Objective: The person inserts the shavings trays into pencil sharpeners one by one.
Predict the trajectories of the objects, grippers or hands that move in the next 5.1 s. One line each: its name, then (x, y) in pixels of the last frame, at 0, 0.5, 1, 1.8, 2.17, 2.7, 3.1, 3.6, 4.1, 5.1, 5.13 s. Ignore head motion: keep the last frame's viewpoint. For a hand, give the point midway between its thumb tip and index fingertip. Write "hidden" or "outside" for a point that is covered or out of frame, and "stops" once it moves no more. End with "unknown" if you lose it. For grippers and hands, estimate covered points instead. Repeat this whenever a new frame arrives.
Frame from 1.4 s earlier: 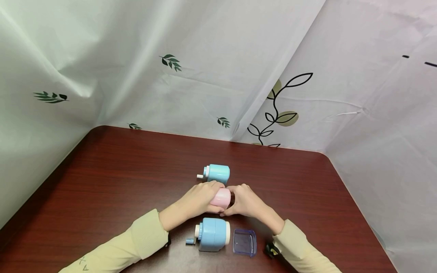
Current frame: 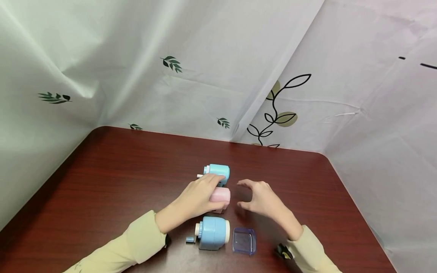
left hand: (222, 193) (223, 195) (227, 207) (225, 227) (223, 232) (222, 235) stops
right hand: (235, 196) (242, 194) (248, 206) (245, 233) (246, 241) (247, 249) (245, 248) (245, 248) (242, 247) (236, 244) (236, 244)

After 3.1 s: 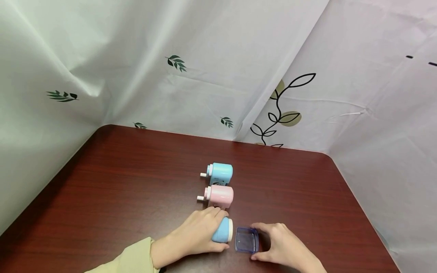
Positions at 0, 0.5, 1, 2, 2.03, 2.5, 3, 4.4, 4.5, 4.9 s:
translucent blue shavings tray: (247, 240) (246, 241) (244, 239) (238, 236) (238, 236) (237, 235) (235, 235) hidden hidden hidden
right hand: (248, 247) (247, 246) (244, 245) (239, 243) (239, 243) (236, 241) (231, 241) (221, 242) (220, 241) (224, 239)

